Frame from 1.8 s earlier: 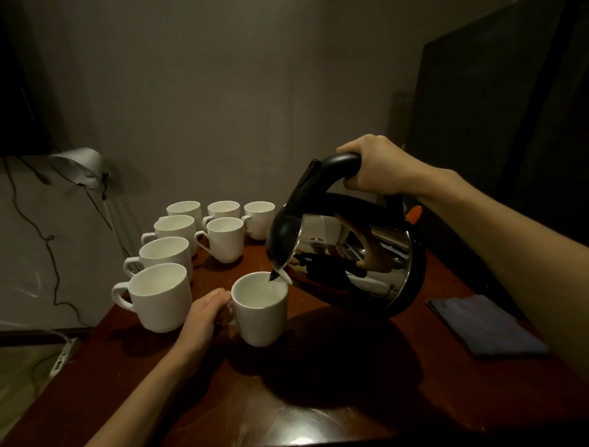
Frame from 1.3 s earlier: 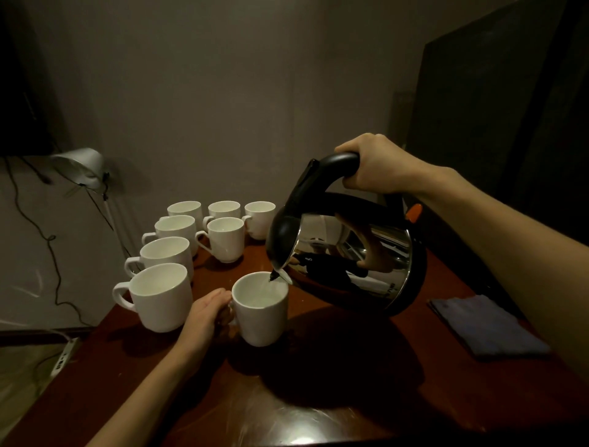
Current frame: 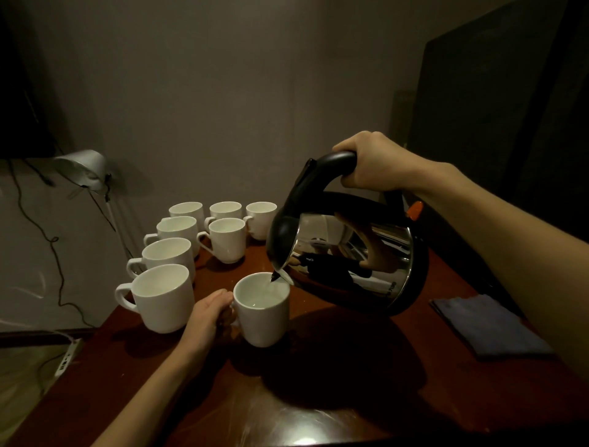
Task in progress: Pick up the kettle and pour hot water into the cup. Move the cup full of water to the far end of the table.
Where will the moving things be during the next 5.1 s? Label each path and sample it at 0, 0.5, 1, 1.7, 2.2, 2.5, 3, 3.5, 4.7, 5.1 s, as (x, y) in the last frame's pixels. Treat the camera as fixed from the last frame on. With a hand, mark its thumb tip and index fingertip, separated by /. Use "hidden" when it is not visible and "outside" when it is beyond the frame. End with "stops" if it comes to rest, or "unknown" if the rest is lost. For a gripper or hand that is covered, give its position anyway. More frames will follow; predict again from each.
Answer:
steel electric kettle with black handle: (349, 251) (349, 250) (348, 250) (348, 251) (350, 256) (353, 265) (384, 265) (392, 270) (396, 260) (396, 260)
white ceramic mug: (261, 310) (261, 310) (261, 310) (261, 310) (261, 309) (261, 307) (285, 293) (301, 293) (270, 253) (271, 246)
left hand: (233, 290)/(231, 312) (233, 290)/(232, 312) (233, 290)/(230, 311) (233, 291)/(238, 310) (234, 293)/(245, 304) (232, 292)/(245, 302) (249, 282)/(268, 287) (265, 282)/(279, 289) (244, 247)/(252, 250) (247, 235)/(251, 243)
right hand: (339, 181)/(323, 172) (337, 181)/(322, 171) (336, 180)/(321, 171) (336, 180)/(321, 171) (348, 183)/(346, 180) (377, 193)/(376, 194) (454, 251)/(455, 245) (454, 270)/(462, 269) (267, 262)/(281, 232) (267, 254)/(281, 229)

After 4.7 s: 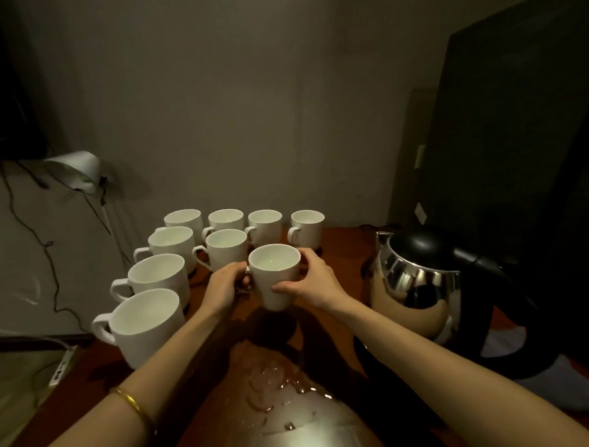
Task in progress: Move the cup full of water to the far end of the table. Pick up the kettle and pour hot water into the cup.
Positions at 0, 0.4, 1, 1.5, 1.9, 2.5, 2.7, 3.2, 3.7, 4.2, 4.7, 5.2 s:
steel electric kettle with black handle: (431, 297) (431, 297) (431, 297) (431, 297) (431, 297) (431, 297) (431, 297) (431, 297) (431, 297) (431, 297) (431, 297) (420, 286)
white ceramic mug: (274, 276) (275, 264) (273, 257) stops
white ceramic mug: (147, 326) (147, 326) (147, 326) (147, 326) (147, 326) (151, 328) (165, 331) (282, 346) (309, 347) stops
left hand: (244, 266)/(253, 272) (248, 251)/(252, 260) (251, 250)/(256, 261) (251, 249)/(238, 243) (208, 271)/(203, 251) (116, 333)/(106, 308) (125, 332)/(120, 307) (238, 333)/(243, 326) (267, 332)/(272, 332) (274, 335)/(272, 353) (278, 329)/(287, 345) (279, 329)/(285, 347)
right hand: (270, 287)/(287, 250) (271, 273)/(287, 243) (271, 267)/(280, 238) (270, 262)/(288, 228) (208, 300)/(222, 243) (142, 354)/(169, 299) (157, 352)/(179, 297) (286, 367)/(288, 305) (314, 371)/(316, 308) (353, 344)/(364, 268) (483, 297)/(513, 250) (482, 283)/(493, 270)

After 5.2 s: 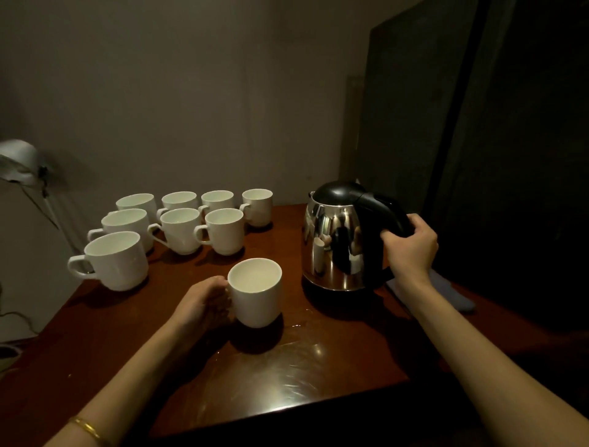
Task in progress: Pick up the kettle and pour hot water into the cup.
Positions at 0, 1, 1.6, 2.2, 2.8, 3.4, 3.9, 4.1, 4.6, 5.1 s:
steel electric kettle with black handle: (342, 238) (350, 249) (348, 239) (345, 237) stops
right hand: (381, 227)/(386, 217) (353, 181)/(350, 171) (331, 166)/(324, 162) (321, 161)/(311, 158) (319, 161)/(308, 158) (318, 161)/(304, 157) (316, 161)/(303, 157) (314, 160)/(301, 157) stops

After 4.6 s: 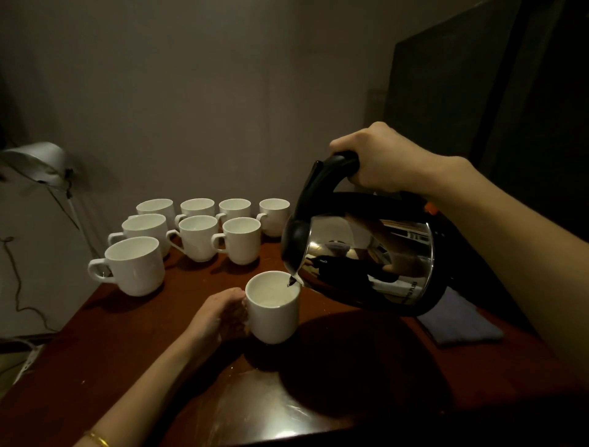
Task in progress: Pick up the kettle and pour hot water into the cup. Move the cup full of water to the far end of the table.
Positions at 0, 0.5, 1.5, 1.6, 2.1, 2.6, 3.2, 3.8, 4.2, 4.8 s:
steel electric kettle with black handle: (364, 252) (364, 251) (363, 250) (362, 250) (361, 249) (360, 249) (362, 250) (361, 257) (365, 260) (375, 264)
right hand: (339, 176)/(327, 172) (337, 174)/(326, 171) (335, 173)/(323, 170) (336, 171)/(323, 170) (334, 170)/(320, 170) (332, 169)/(321, 169) (335, 170)/(323, 171) (383, 188)/(377, 180) (436, 248)/(441, 226) (439, 268)/(457, 245)

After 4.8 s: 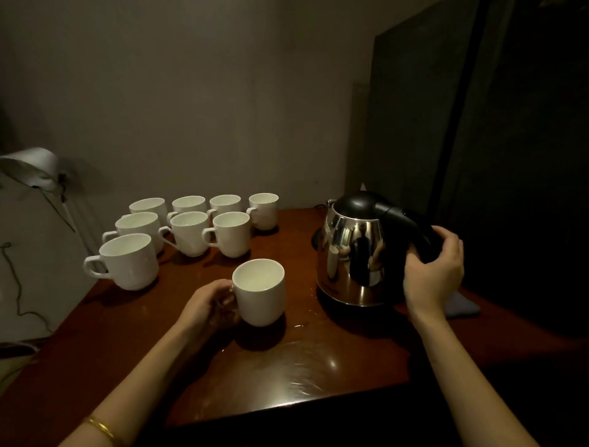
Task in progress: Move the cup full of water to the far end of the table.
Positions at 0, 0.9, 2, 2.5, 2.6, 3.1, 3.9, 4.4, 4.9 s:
white ceramic mug: (260, 291) (254, 251) (273, 229) stops
white ceramic mug: (129, 262) (129, 262) (129, 262) (129, 262) (129, 262) (129, 262) (180, 255) (261, 294) (266, 293)
left hand: (233, 283)/(241, 292) (230, 243)/(231, 257) (255, 225)/(262, 237) (241, 235)/(239, 226) (223, 235)/(223, 223) (100, 258)/(92, 237) (140, 250)/(149, 254) (225, 284)/(229, 297) (239, 284)/(237, 298)
right hand: (414, 249)/(430, 227) (253, 260)/(274, 230) (277, 237)/(291, 218) (260, 230)/(271, 205) (247, 233)/(256, 207) (141, 267)/(161, 233) (179, 269)/(185, 232) (260, 309)/(268, 270) (284, 277)/(305, 224)

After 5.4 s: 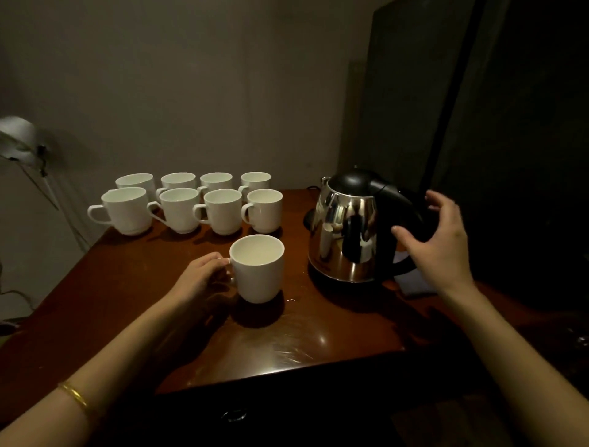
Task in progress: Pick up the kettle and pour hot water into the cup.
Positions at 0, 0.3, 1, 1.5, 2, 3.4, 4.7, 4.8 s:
steel electric kettle with black handle: (352, 228) (353, 226) (355, 229) (348, 216) (342, 205) (335, 201) (326, 195) (325, 195)
right hand: (394, 229)/(424, 192) (406, 222)/(412, 212) (368, 149)/(368, 144) (336, 141)/(337, 140) (306, 132)/(306, 128) (296, 127)/(287, 126) (277, 120)/(262, 126) (277, 119)/(262, 127)

